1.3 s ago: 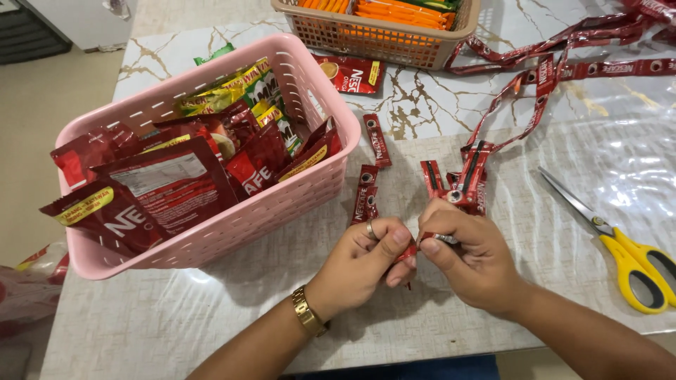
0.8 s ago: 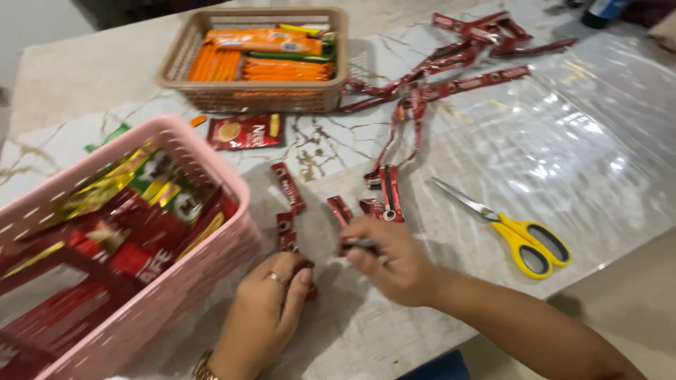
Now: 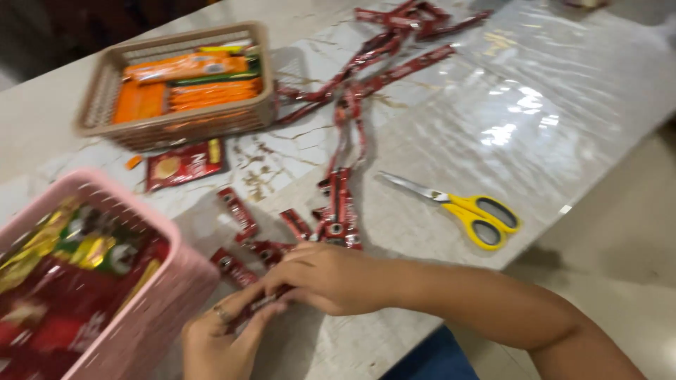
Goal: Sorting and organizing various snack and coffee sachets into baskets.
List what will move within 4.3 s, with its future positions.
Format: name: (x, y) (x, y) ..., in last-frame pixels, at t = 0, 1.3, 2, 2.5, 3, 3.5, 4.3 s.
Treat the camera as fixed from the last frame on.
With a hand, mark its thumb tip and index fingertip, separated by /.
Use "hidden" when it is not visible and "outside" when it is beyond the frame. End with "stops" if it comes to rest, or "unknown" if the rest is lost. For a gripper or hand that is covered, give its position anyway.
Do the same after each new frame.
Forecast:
long strip of red Nescafe sachets: (354, 114) (355, 131) (345, 151) (339, 158) stops
red Nescafe stick sachet: (259, 302) (224, 322) (192, 321) (192, 321) (192, 321) (192, 321) hidden
red Nescafe stick sachet: hidden hidden (275, 330) (274, 339) (272, 332) (278, 332) (247, 335)
left hand: (274, 305)/(263, 282) (251, 319)/(252, 300) (271, 335)/(276, 358) (259, 329)/(277, 361) (260, 319)/(281, 348) (279, 345)/(288, 359) (239, 317)/(242, 299)
right hand: (294, 305)/(273, 292) (277, 300)/(271, 289) (284, 329)/(286, 327) (290, 327)/(290, 325) (287, 323)/(287, 320) (294, 351)/(300, 346) (284, 311)/(266, 314)

